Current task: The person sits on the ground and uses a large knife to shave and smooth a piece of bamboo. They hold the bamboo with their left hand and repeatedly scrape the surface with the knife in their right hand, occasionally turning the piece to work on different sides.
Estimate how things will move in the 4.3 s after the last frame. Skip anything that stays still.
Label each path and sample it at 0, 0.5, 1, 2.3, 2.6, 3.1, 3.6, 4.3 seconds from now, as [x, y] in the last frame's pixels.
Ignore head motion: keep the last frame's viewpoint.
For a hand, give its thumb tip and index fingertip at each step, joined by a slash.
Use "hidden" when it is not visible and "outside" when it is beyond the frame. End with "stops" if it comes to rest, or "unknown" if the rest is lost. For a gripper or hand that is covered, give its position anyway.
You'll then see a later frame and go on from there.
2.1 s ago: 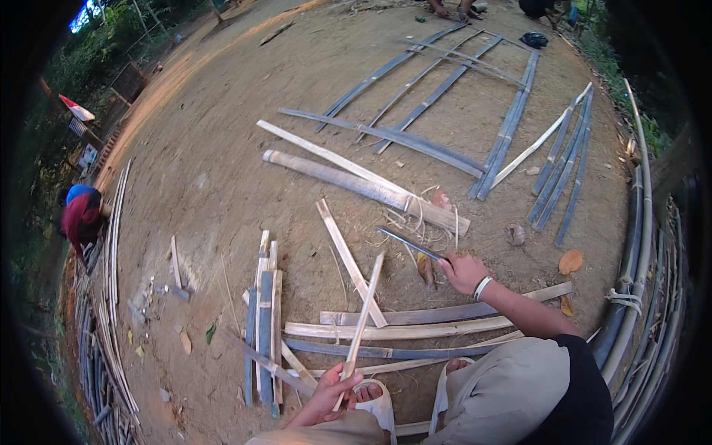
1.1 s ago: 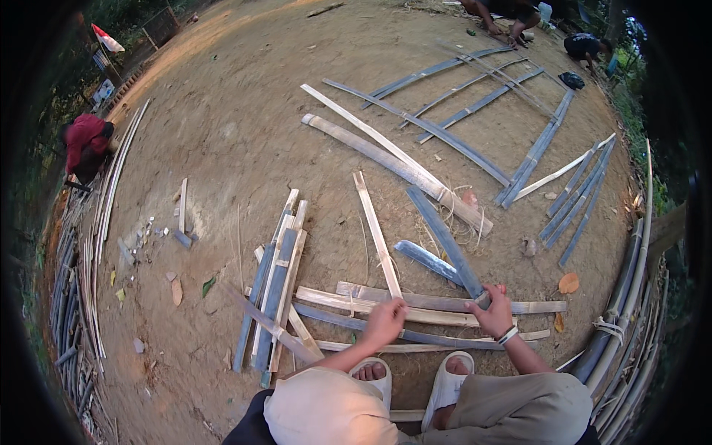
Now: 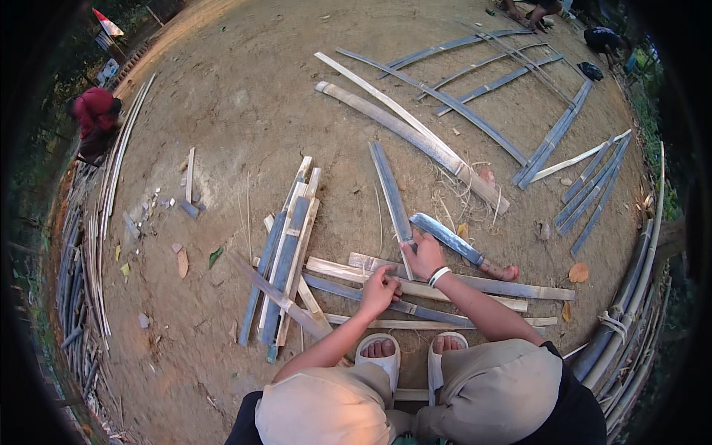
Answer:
short bamboo strip with blue-grey skin: [392, 200] [391, 204] [398, 184] [329, 233] [332, 233] [350, 207] [344, 220] [344, 220]
narrow pale bamboo strip: hidden hidden [393, 189] [323, 238] [326, 243] [356, 203] stops
wide bamboo strip with yellow inner face: [280, 298] [280, 298] [262, 285] [270, 295] [270, 295] [281, 293] [280, 285] [238, 300]
left hand: [397, 279]/[395, 268] [402, 282]/[401, 268] [305, 302]/[288, 305] [368, 275]/[373, 278] [338, 272]/[343, 277] [324, 319]/[323, 334] [331, 312]/[329, 318] [258, 336]/[262, 334]
right hand: [403, 245]/[415, 231] [400, 251]/[411, 238] [412, 237]/[421, 224] [381, 292]/[365, 271] [387, 290]/[367, 264] [368, 256]/[368, 224] [466, 240]/[471, 218] [476, 272]/[485, 250]

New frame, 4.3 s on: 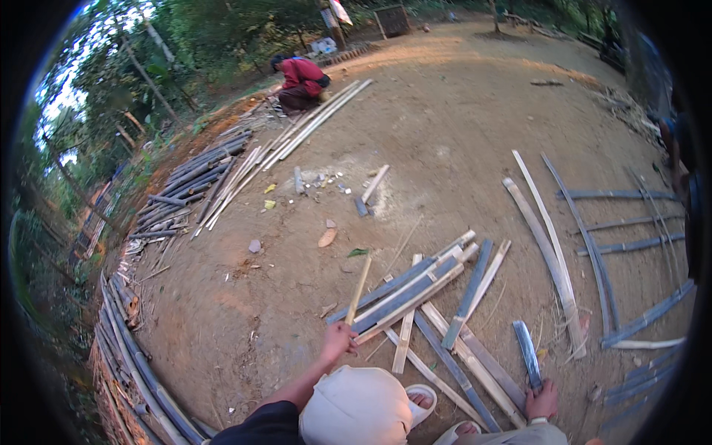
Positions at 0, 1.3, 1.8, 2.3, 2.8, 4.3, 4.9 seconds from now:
large steel knife: [532, 365] [468, 352] [476, 354] [468, 354] [466, 352] [484, 331] [489, 333]
wide bamboo strip with yellow inner face: [358, 291] [488, 334] [490, 334] [492, 335] [498, 335] [511, 336] [503, 340]
left hand: [348, 325]/[351, 327] [452, 357]/[448, 368] [454, 359]/[451, 368] [457, 361]/[457, 369] [473, 369]/[470, 369] [500, 354]/[476, 359] [480, 360]/[472, 360]
right hand: [527, 397]/[545, 383] [476, 375]/[488, 381] [480, 375]/[490, 381] [478, 376]/[489, 381] [479, 376]/[489, 382] [505, 370]/[495, 383] [501, 367]/[494, 382]

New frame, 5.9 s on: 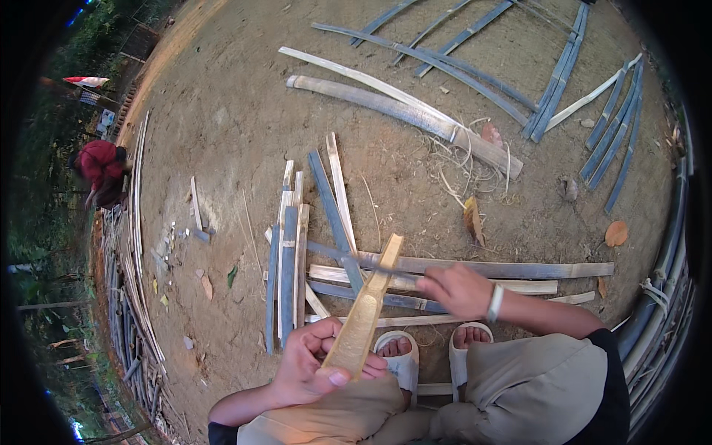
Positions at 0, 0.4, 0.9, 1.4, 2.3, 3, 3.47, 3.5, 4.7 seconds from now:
large steel knife: [384, 270] [404, 253] [382, 279] [415, 262] [425, 254] [467, 242] [459, 247] [459, 247] [378, 211]
wide bamboo strip with yellow inner face: [369, 298] [362, 300] [353, 294] [342, 293] [342, 304] [334, 226] [333, 226] [333, 227] [279, 215]
left hand: [345, 370]/[355, 342] [324, 371]/[346, 339] [298, 355]/[329, 334] [272, 345]/[312, 329] [271, 360]/[302, 349] [342, 288]/[347, 285] [334, 284]/[345, 290] [334, 283]/[345, 290] [392, 301]/[387, 287]
right hand: [421, 283]/[434, 287] [432, 268]/[444, 276] [425, 298]/[437, 307] [445, 282]/[455, 291] [451, 271]/[461, 276] [485, 267]/[484, 287] [477, 272]/[477, 290] [477, 272]/[477, 290] [388, 301]/[394, 272]

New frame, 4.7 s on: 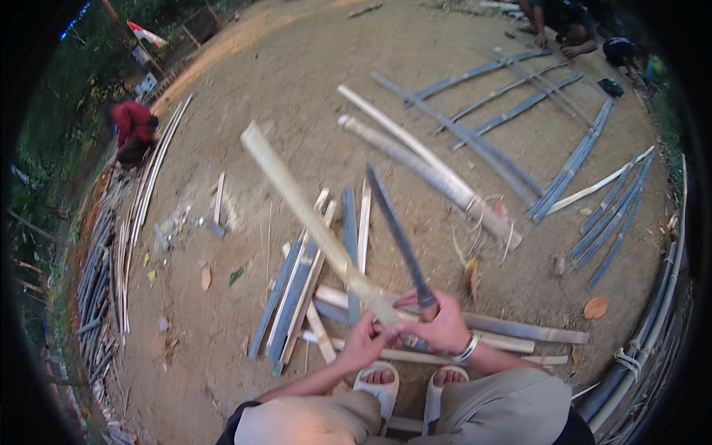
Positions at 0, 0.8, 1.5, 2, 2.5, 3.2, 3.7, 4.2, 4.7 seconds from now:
large steel knife: [405, 247] [410, 237] [406, 274] [406, 295] [432, 278] [372, 326] [419, 282] [415, 297] [414, 296]
wide bamboo strip with yellow inner face: [317, 228] [357, 295] [360, 307] [360, 305] [358, 308] [354, 311] [355, 314] [357, 313] [352, 316]
left hand: [393, 329]/[390, 317] [315, 312]/[314, 314] [332, 330]/[326, 339] [332, 331]/[324, 336] [330, 332]/[325, 337] [314, 352]/[325, 362] [305, 339]/[319, 356] [302, 340]/[315, 356] [300, 342]/[316, 365]
right hand: [395, 323]/[405, 301] [429, 269]/[434, 262] [428, 293]/[438, 300] [426, 309]/[435, 314] [446, 289]/[455, 304] [401, 343]/[413, 340] [435, 297]/[446, 304] [436, 311]/[446, 316] [437, 315]/[448, 320]

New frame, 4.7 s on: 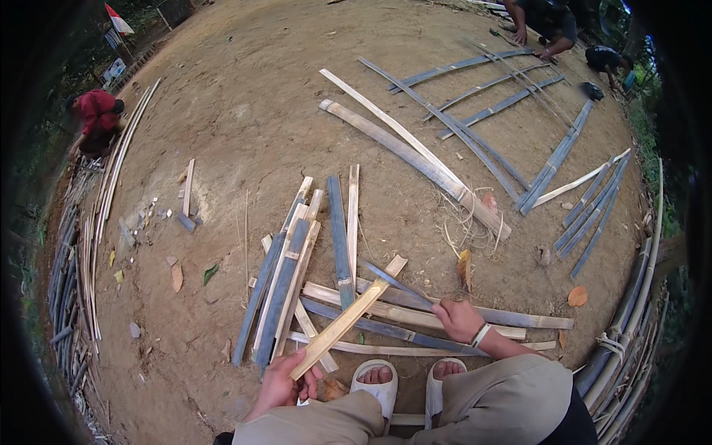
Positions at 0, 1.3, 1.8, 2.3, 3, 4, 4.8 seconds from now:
large steel knife: [407, 289] [423, 283] [419, 288] [417, 289] [420, 293] [432, 281] [444, 269]
wide bamboo strip with yellow inner face: [352, 315] [362, 317] [362, 317] [362, 317] [363, 316] [362, 314] [339, 255]
left hand: [298, 348]/[317, 372] [314, 357]/[320, 381] [317, 359]/[320, 383] [316, 359]/[320, 383] [307, 354]/[310, 378] [301, 354]/[306, 378] [322, 322]/[313, 329]
right hand: [433, 307]/[442, 312] [447, 299]/[456, 307] [445, 302]/[456, 310] [443, 307]/[453, 313] [447, 305]/[456, 311] [455, 299]/[465, 308] [458, 292]/[470, 290]

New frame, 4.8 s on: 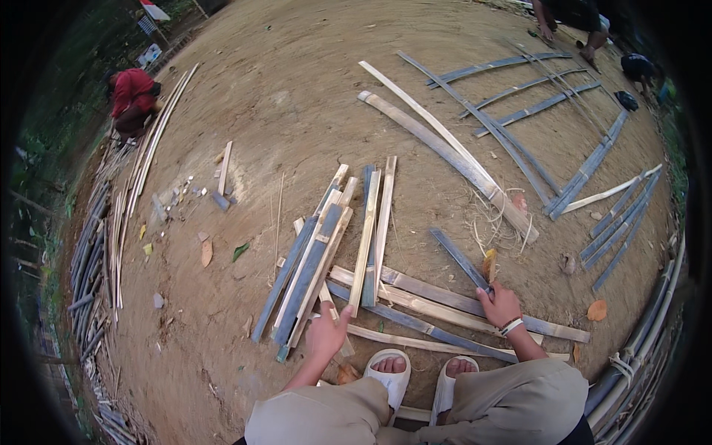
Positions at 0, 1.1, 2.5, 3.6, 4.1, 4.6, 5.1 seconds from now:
large steel knife: [467, 267] [467, 265] [501, 242] [417, 317] [423, 315] [422, 316] [426, 321]
wide bamboo strip with yellow inner face: [365, 243] [369, 232] [402, 224] stops
brownish bamboo strip: [320, 276] [320, 276] [433, 272] [469, 289] [480, 291] stops
left hand: [341, 307]/[332, 314] [377, 282]/[363, 264] [403, 319]/[408, 314] [438, 338]/[430, 360] [458, 338]/[454, 355] [461, 340]/[458, 351] [457, 342]/[453, 354]
right hand: [479, 292]/[491, 291] [477, 294]/[489, 291] [505, 287]/[507, 288] [460, 341]/[471, 337] [469, 335]/[475, 337] [474, 328]/[482, 331] [475, 330]/[484, 332]

